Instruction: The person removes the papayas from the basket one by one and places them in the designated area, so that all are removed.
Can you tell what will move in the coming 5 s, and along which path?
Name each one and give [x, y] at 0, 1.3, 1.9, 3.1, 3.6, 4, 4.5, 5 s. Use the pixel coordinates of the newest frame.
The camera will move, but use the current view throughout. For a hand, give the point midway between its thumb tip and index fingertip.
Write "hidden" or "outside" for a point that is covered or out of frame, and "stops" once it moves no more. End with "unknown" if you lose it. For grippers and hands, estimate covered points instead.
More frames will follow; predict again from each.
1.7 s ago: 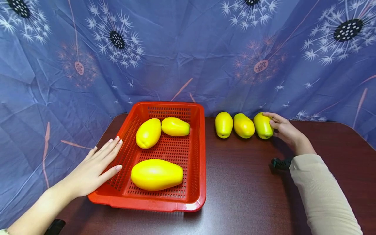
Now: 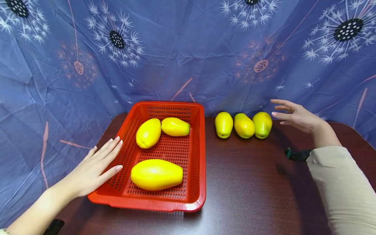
long smooth yellow papaya: [157, 175] [157, 175] [157, 175] [157, 175] [155, 175] [151, 176] [146, 178] [145, 179]
right hand: [276, 106] [213, 103] [179, 116] [149, 156] [154, 168] [150, 168] [145, 170] [142, 175]

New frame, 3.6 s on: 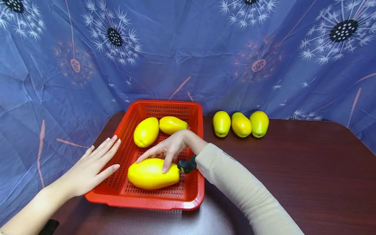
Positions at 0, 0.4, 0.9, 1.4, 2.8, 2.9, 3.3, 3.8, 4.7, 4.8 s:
long smooth yellow papaya: [153, 174] [149, 175] [144, 177] [143, 178] [146, 155] [145, 153] [146, 141] [152, 128] [171, 119] [173, 119]
right hand: [152, 167] [148, 167] [143, 169] [140, 174] [145, 147] [145, 145] [148, 133] [155, 120] [176, 110] [178, 109]

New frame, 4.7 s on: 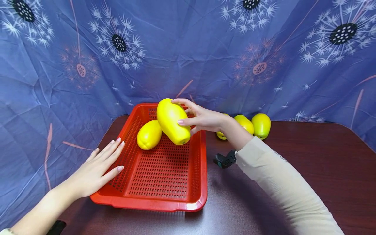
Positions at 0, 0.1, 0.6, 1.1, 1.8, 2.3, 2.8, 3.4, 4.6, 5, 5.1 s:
long smooth yellow papaya: [173, 121] [175, 121] [189, 122] [206, 130] [223, 141] [229, 150] [232, 155] stops
right hand: [178, 112] [180, 112] [195, 113] [213, 121] [232, 134] [239, 143] [241, 147] [239, 148] stops

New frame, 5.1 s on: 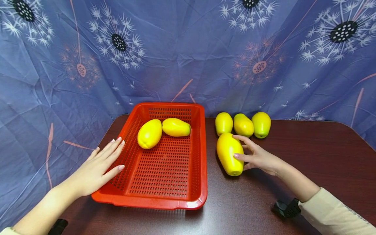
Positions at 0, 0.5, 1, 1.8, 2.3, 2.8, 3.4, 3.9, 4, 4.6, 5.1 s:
long smooth yellow papaya: [230, 154] [230, 154] [226, 156] [222, 153] stops

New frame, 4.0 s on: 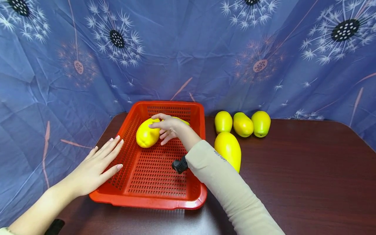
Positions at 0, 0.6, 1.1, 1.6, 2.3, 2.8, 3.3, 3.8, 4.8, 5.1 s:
plump ridged yellow papaya: [148, 133] [148, 134] [147, 138] [147, 140] [143, 136] [147, 127] [168, 110] [192, 109] [227, 118] [237, 123]
right hand: [153, 122] [146, 126] [145, 130] [143, 133] [139, 130] [145, 121] [172, 101] [198, 99] [234, 111] [246, 116]

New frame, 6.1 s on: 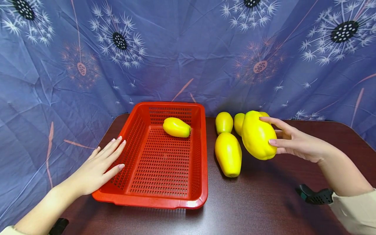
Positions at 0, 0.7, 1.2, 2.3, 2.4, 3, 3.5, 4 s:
plump ridged yellow papaya: [259, 135] [260, 147] [259, 153] [258, 157] [258, 157] [257, 157] [257, 155] [255, 154]
right hand: [270, 130] [271, 142] [269, 148] [264, 153] [264, 153] [263, 151] stops

